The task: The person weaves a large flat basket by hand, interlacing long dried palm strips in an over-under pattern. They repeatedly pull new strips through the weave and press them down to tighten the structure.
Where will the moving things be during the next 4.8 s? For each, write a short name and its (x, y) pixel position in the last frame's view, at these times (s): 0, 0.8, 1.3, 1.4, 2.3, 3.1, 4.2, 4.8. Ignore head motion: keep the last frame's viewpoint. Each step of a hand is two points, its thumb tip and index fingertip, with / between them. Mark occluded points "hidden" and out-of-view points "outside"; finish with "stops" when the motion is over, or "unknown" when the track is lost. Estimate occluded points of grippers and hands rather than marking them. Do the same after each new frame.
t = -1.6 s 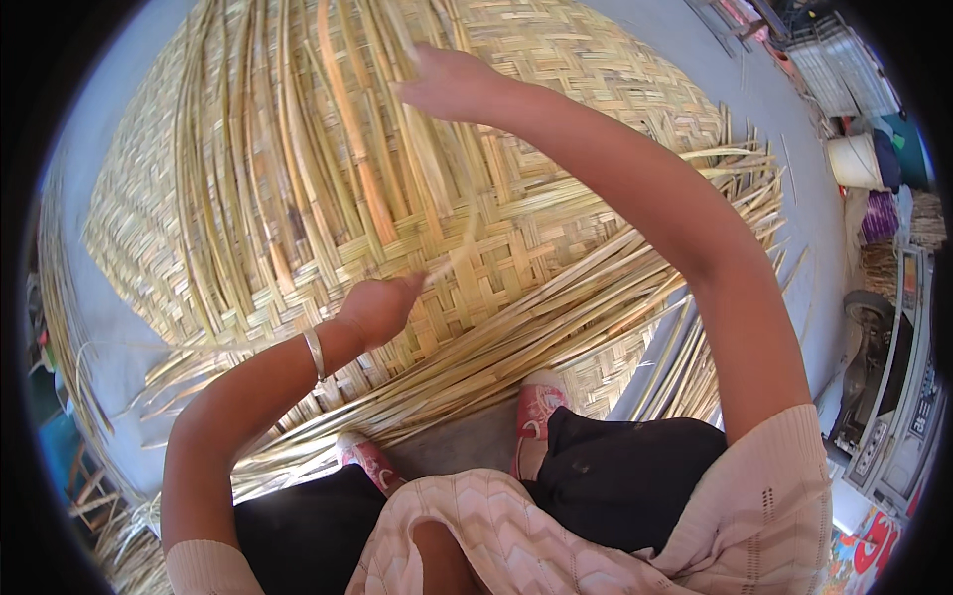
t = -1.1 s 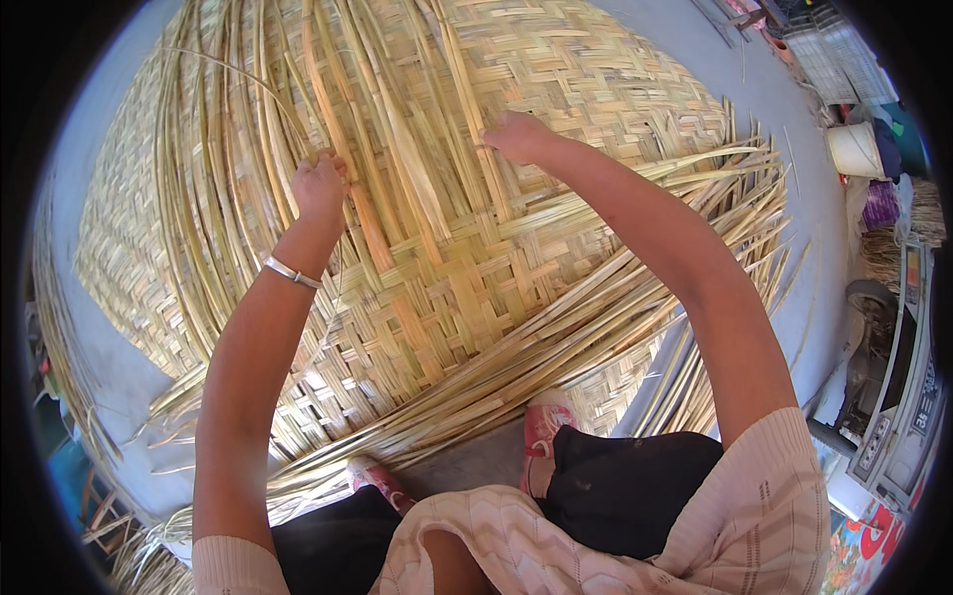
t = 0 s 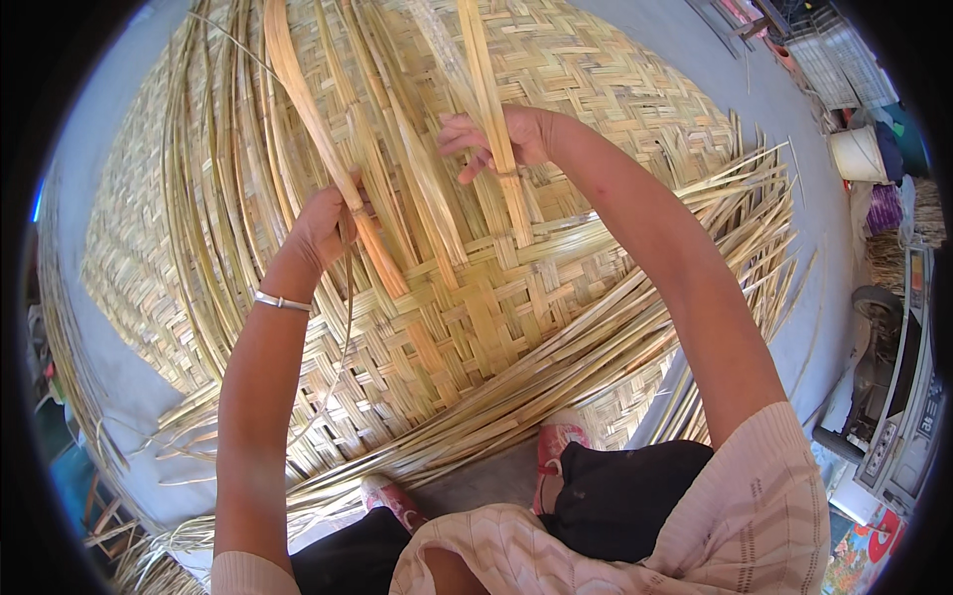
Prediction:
long thin pale palm strip: (337, 208) (362, 224) (367, 211) (369, 209) (371, 168) (429, 149) (344, 239) (336, 232)
wide orange palm strip: (317, 131) (336, 134) (345, 109) (348, 112) (333, 89) (282, 112) (344, 148) (344, 148)
golden yellow palm strip: (491, 112) (472, 117) (477, 77) (465, 71) (439, 47) (494, 61) (494, 118) (494, 118)
long whitish palm strip: (450, 62) (393, 69) (404, 36) (376, 31) (287, 22) outside (464, 15) (464, 15)
broad cream palm strip: (423, 171) (426, 170) (415, 150) (416, 157) (406, 167) (404, 144) (428, 177) (428, 177)
left hand: (360, 172)/(375, 176) (411, 164)/(419, 170) (401, 163)/(427, 171) (411, 174)/(430, 178) (426, 197)/(444, 192) (404, 188)/(411, 195) (270, 280)/(272, 285) (322, 232)/(314, 240)
right hand: (443, 123)/(442, 137) (432, 134)/(436, 145) (429, 112)/(414, 119) (418, 115)/(408, 119) (397, 104)/(394, 125) (501, 71)/(498, 76) (541, 158)/(530, 165) (532, 174)/(540, 168)

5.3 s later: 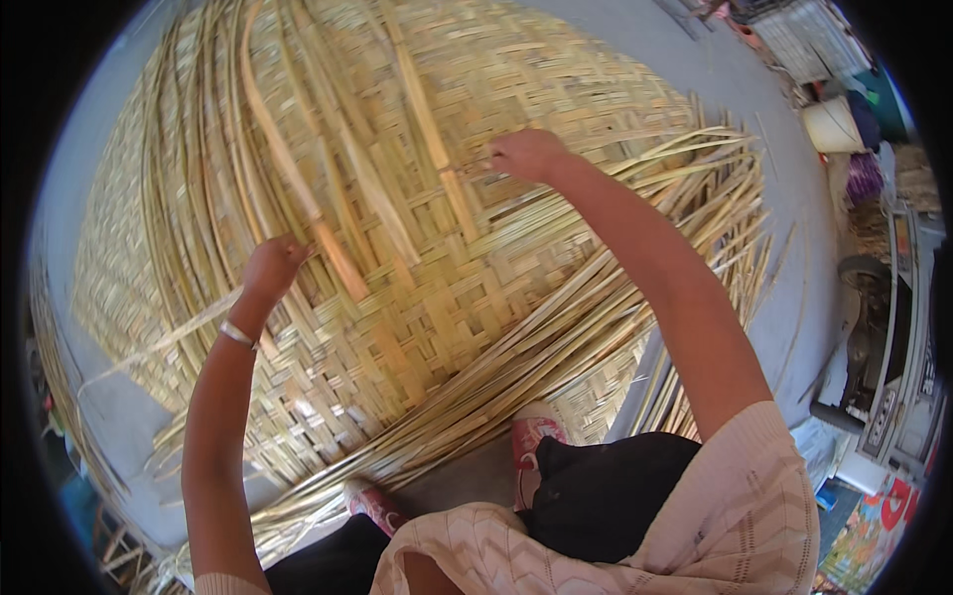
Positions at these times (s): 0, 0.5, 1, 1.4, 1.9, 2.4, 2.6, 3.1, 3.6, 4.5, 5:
long thin pale palm strip: (308, 251) (304, 306) (309, 299) (309, 300) (332, 286) (333, 286) (333, 288) (327, 287) (274, 319) (198, 382) (119, 485)
golden yellow palm strip: (426, 122) (426, 122) (426, 122) (426, 122) (438, 132) (443, 134) (435, 132) (442, 119) (311, 142) stops
left hand: (308, 251)/(293, 262) (339, 289)/(331, 278) (391, 301)/(384, 247) (392, 300)/(386, 252) (460, 242)/(429, 250) (469, 241)/(432, 243) (471, 241)/(434, 240) (450, 247)/(433, 250) (232, 358)/(242, 358) (133, 444)/(133, 437) (81, 478)/(79, 467)
right hand: (487, 169)/(496, 162) (495, 195)/(511, 185) (449, 216)/(474, 179) (453, 223)/(477, 186) (445, 176)/(462, 173) (430, 174)/(439, 179) (432, 176)/(437, 179) (458, 185)/(449, 175) (480, 243)/(458, 229) (506, 251)/(480, 210) (436, 249)/(436, 217)

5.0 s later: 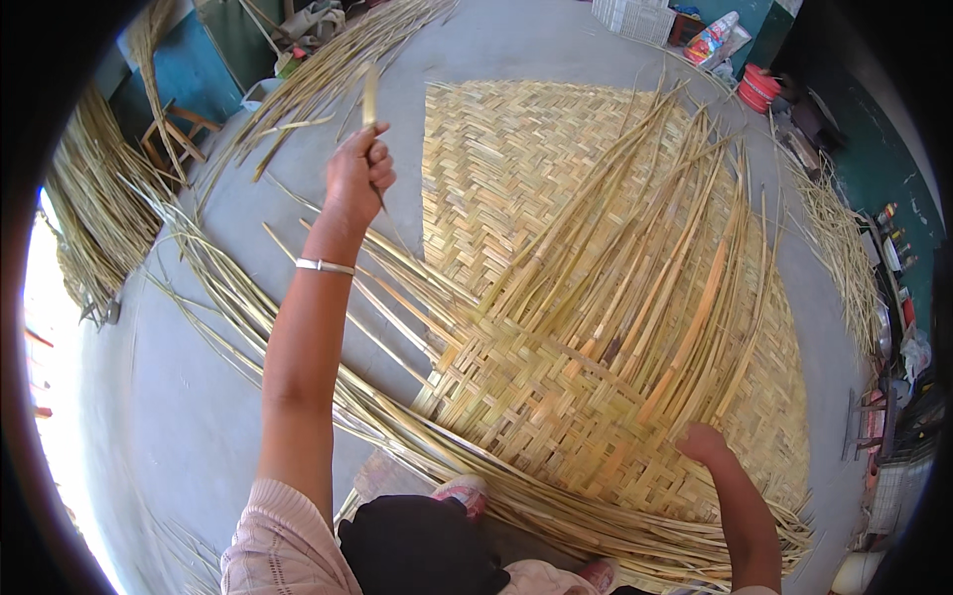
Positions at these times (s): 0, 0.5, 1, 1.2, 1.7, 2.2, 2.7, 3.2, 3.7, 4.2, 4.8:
long thin pale palm strip: (381, 201) (870, 319) (562, 302) (523, 313) (550, 336) (593, 295) (670, 322) (664, 318) (555, 284) (515, 304) (570, 296)
straw-colored palm strip: hidden hidden (696, 329) (696, 329) (696, 329) (696, 329) (690, 316) (675, 313) (661, 311) stops
left hand: (376, 131)/(389, 131) (815, 325)/(792, 320) (640, 96)/(618, 84) (442, 104)/(431, 118) (447, 239)/(465, 250) (583, 268)/(582, 272) (637, 349)/(632, 330) (647, 350)/(640, 348) (591, 305)/(588, 310) (544, 324)/(542, 325) (581, 293)/(585, 300)
right hand: (677, 444)/(687, 430) (927, 323)/(908, 278) (904, 389)/(895, 359) (730, 435)/(714, 431) (625, 404)/(630, 394) (625, 389)/(631, 397) (637, 387)/(639, 391) (632, 391)/(632, 387) (628, 390)/(628, 390) (626, 401)/(624, 392) (596, 363)/(602, 368)

